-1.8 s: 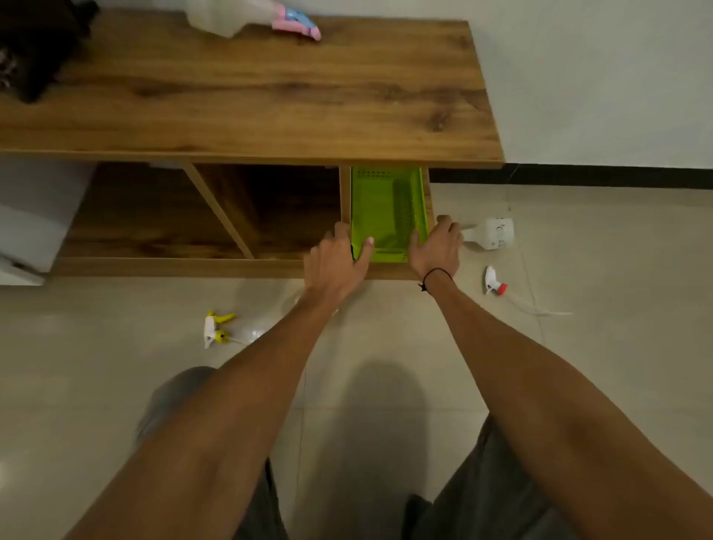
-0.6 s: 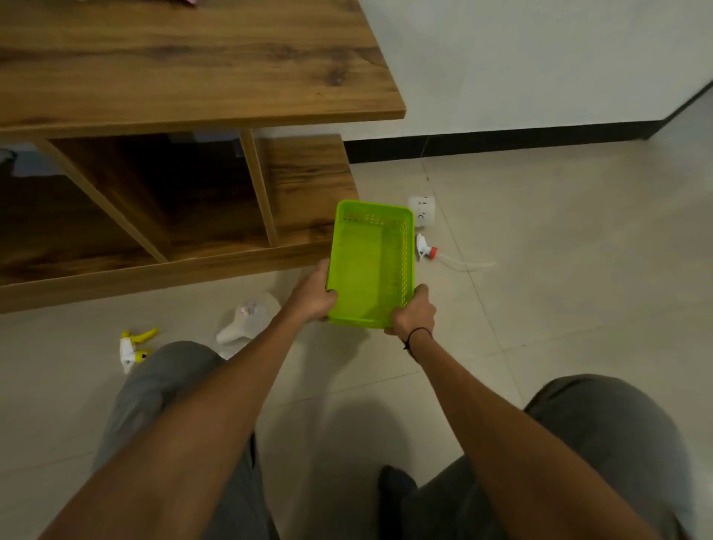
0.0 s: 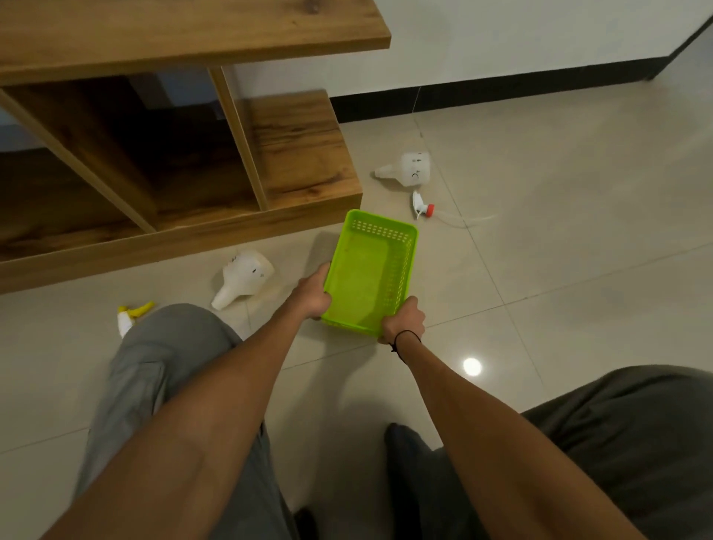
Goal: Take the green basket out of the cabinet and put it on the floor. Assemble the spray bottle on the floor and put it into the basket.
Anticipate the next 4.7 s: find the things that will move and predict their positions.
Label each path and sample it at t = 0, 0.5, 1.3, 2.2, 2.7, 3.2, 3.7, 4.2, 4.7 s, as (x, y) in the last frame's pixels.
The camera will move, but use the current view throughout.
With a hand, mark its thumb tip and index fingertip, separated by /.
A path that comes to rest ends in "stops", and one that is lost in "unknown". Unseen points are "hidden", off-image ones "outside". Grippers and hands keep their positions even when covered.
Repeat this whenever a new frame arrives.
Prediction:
green plastic basket: (371, 273) (358, 274) (300, 280) stops
translucent white bottle: (244, 277) (244, 277) (244, 277) (127, 346) (108, 383) (122, 400) (126, 414) (139, 407) (136, 383)
yellow and white spray head: (129, 317) (129, 317) (129, 317) (129, 317) (120, 335) (138, 350) (20, 298) (9, 298) (46, 293)
left hand: (323, 292)/(334, 261) (320, 289)/(310, 268) (194, 319)/(185, 327) (129, 346)/(108, 364) (112, 383)/(79, 406) (132, 405)/(87, 426) (138, 418)/(92, 435) (155, 415)/(98, 422) (152, 390)/(101, 399)
right hand: (393, 325)/(400, 313) (382, 297)/(405, 283) (261, 295)/(222, 257) (123, 390)/(113, 340) (130, 354)/(125, 328) (141, 356)/(137, 336) (23, 317)/(23, 327) (9, 320)/(17, 326) (47, 317)/(54, 316)

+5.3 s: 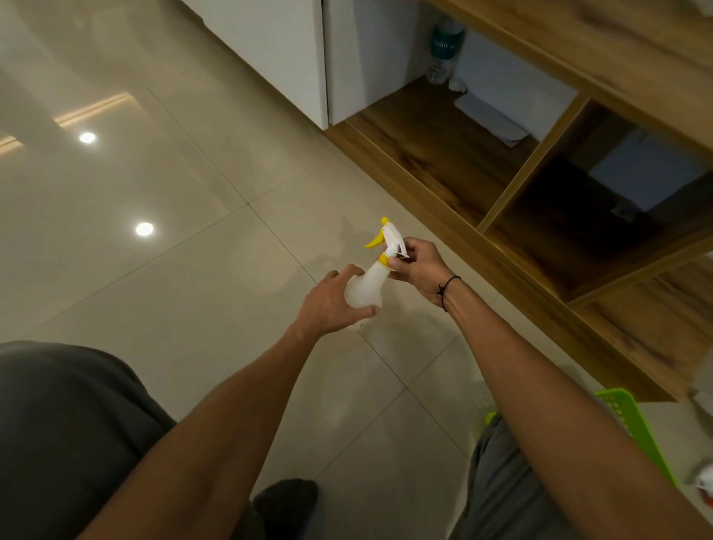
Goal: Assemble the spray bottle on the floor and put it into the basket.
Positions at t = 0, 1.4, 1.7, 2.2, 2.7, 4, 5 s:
translucent white bottle: (364, 288) (390, 264) (394, 266) (402, 267) (421, 273) (602, 384) (598, 422)
yellow and white spray head: (389, 238) (453, 236) (461, 238) (474, 240) (493, 247) outside (673, 420)
left hand: (378, 308)/(361, 275) (390, 292)/(374, 256) (369, 240)/(396, 269) (379, 240)/(398, 268) (413, 268)/(411, 269) (605, 416)/(600, 363) (566, 405)/(612, 398)
right hand: (387, 265)/(386, 254) (427, 252)/(431, 242) (431, 257)/(437, 241) (444, 256)/(450, 243) (463, 257)/(467, 251) (659, 372)/(678, 400) (635, 424)/(655, 430)

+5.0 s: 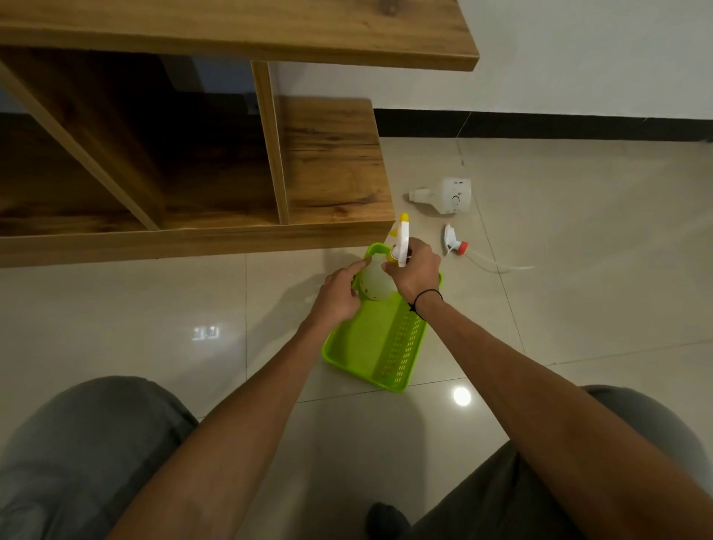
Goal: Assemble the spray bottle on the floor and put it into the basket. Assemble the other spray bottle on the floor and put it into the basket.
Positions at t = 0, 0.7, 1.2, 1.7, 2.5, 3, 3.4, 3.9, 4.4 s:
translucent white bottle: (446, 196) (446, 196) (446, 196) (446, 196) (460, 197) (451, 151) (410, 153) (401, 174) (387, 170)
red and white spray head: (453, 241) (453, 241) (453, 241) (453, 241) (458, 233) (528, 185) (556, 163) (563, 155) (550, 144)
left hand: (349, 293)/(367, 257) (368, 250)/(377, 248) (432, 178)/(437, 180) (444, 192)/(443, 183) (452, 209)/(473, 182) (470, 144)/(444, 129) (419, 128)/(392, 142) (404, 148)/(388, 169) (385, 143)/(375, 172)
right hand: (384, 266)/(397, 256) (434, 252)/(426, 235) (468, 215)/(484, 207) (470, 240)/(471, 224) (464, 241)/(468, 236) (509, 195)/(514, 196) (539, 164)/(531, 165) (542, 156)/(534, 158) (524, 144)/(522, 145)

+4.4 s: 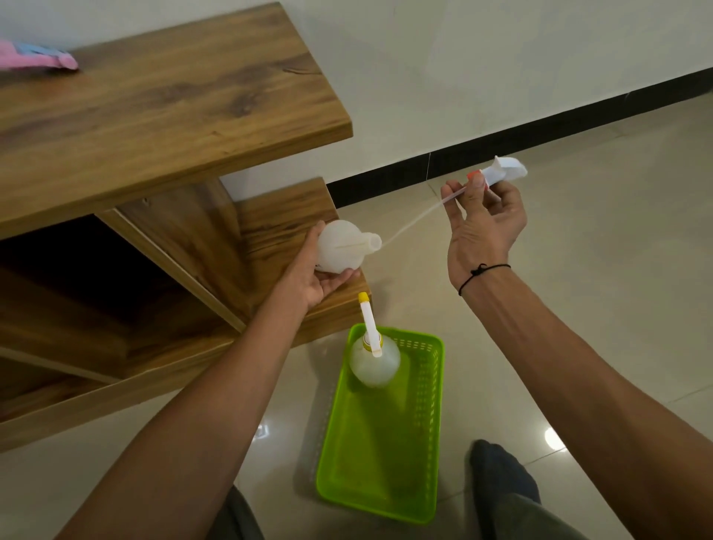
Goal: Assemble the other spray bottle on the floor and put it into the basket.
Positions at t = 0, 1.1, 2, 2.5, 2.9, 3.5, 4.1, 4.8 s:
translucent white bottle: (344, 246) (329, 252) (310, 265) (309, 270) (312, 273) (312, 272) (298, 248) (312, 253)
red and white spray head: (500, 171) (376, 197) (344, 214) (338, 218) (330, 221) (326, 220) (363, 207) (379, 208)
left hand: (328, 222)/(334, 251) (307, 234)/(328, 264) (285, 248)/(303, 276) (283, 251)/(303, 280) (291, 251)/(315, 286) (288, 251)/(317, 285) (296, 265)/(289, 253) (271, 241)/(304, 249)
right hand: (470, 181)/(471, 182) (360, 226)/(362, 209) (329, 244)/(334, 225) (331, 251)/(326, 227) (331, 248)/(322, 228) (324, 250)/(316, 226) (341, 233)/(348, 219) (358, 229)/(361, 219)

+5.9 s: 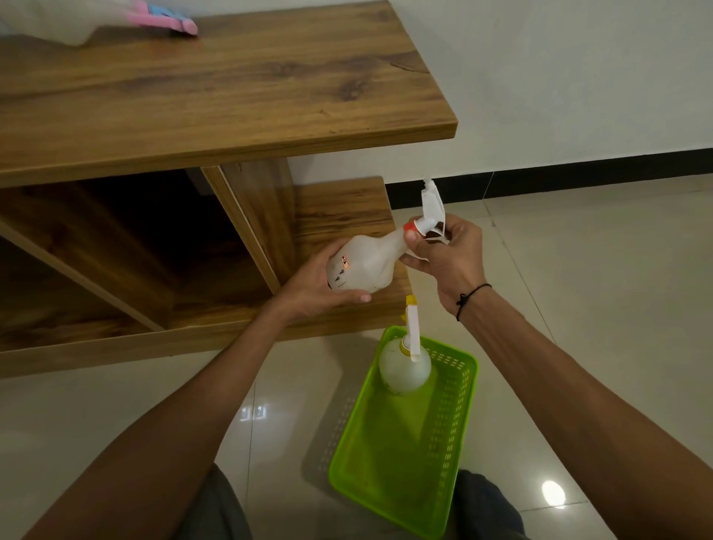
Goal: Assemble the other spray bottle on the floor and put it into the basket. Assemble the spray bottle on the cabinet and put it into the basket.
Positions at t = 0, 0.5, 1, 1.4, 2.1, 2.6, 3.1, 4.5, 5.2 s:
translucent white bottle: (365, 262) (393, 267) (411, 365) (413, 400) (423, 424) stops
red and white spray head: (430, 209) (476, 201) (458, 293) (430, 350) (432, 405) stops
spray bottle with pink and blue head: (89, 16) (89, 16) (89, 16) (89, 16) (89, 16) (89, 16) (89, 16) (89, 16) (103, 34)
left hand: (373, 297)/(359, 242) (402, 302)/(389, 250) (413, 412)/(409, 347) (408, 443)/(398, 379) (414, 446)/(397, 410) (392, 433)/(387, 414) (374, 301)/(346, 316) outside outside
right hand: (406, 239)/(415, 227) (447, 228)/(452, 219) (436, 326)/(448, 311) (416, 377)/(440, 361) (430, 421)/(440, 405) (451, 438)/(438, 387) (369, 305)/(388, 305) (127, 56)/(125, 18) (159, 51)/(148, 11)

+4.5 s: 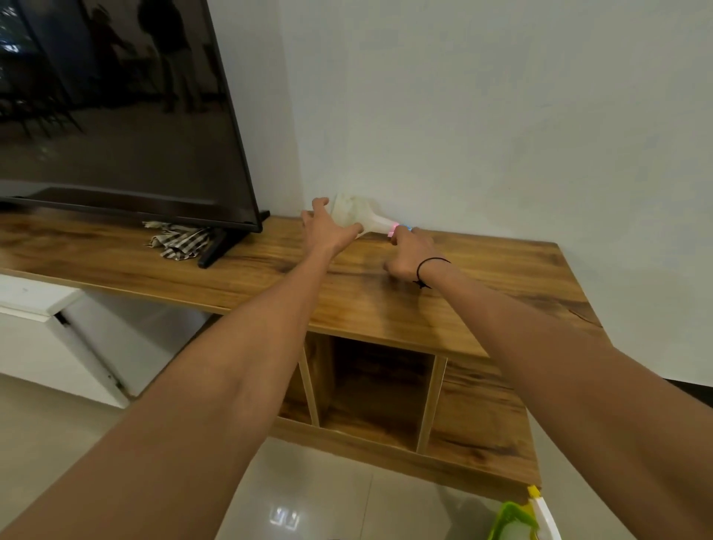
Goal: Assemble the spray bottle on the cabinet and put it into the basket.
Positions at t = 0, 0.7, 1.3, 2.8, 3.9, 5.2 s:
spray bottle with pink and blue head: (365, 217) (369, 237) (373, 388) (481, 516) outside outside
left hand: (361, 227)/(329, 201) (363, 219)/(344, 211) (320, 361)/(344, 359) outside/(471, 483) outside outside
right hand: (391, 263)/(394, 240) (408, 261)/(407, 239) (427, 386)/(425, 368) (494, 466)/(513, 496) outside (520, 514)/outside

